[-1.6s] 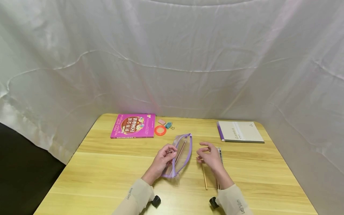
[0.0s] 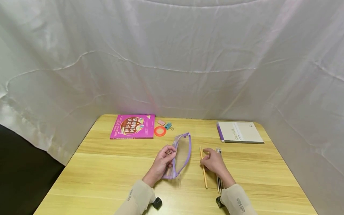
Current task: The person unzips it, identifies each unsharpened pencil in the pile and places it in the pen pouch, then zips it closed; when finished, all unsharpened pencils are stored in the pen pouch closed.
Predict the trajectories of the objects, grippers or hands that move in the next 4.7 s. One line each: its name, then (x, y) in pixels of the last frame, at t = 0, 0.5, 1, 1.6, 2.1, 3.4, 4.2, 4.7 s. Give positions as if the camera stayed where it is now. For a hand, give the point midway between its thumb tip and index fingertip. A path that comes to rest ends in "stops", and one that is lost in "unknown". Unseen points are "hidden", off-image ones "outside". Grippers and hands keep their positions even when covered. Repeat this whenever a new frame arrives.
yellow pencil: (204, 167) (199, 157) (196, 154) (189, 156) (185, 157) (180, 154) (178, 154) (175, 154)
right hand: (204, 155) (201, 147) (200, 144) (193, 148) (188, 152) (190, 150) (188, 149) (188, 148)

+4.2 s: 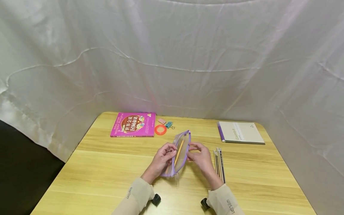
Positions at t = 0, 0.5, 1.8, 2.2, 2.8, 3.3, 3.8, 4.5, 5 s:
left hand: (178, 150) (177, 147) (182, 173) (178, 168) stops
right hand: (188, 149) (189, 147) (189, 148) (190, 149) (187, 158) (183, 165) (184, 163) (185, 163) (189, 164)

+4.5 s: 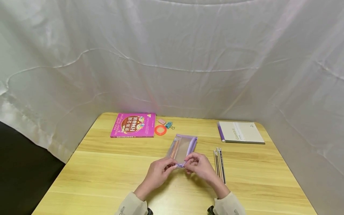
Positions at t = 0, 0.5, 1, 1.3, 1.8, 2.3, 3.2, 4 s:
clear mesh pen pouch with purple trim: (182, 150) (181, 150) (183, 151) (183, 154) (183, 153) (182, 153) (179, 159) (179, 157)
left hand: (178, 166) (176, 166) (173, 165) (166, 163) (161, 159) (158, 155) (159, 161) (158, 158)
right hand: (185, 164) (189, 164) (194, 161) (207, 152) (208, 151) (206, 154) (203, 164) (202, 162)

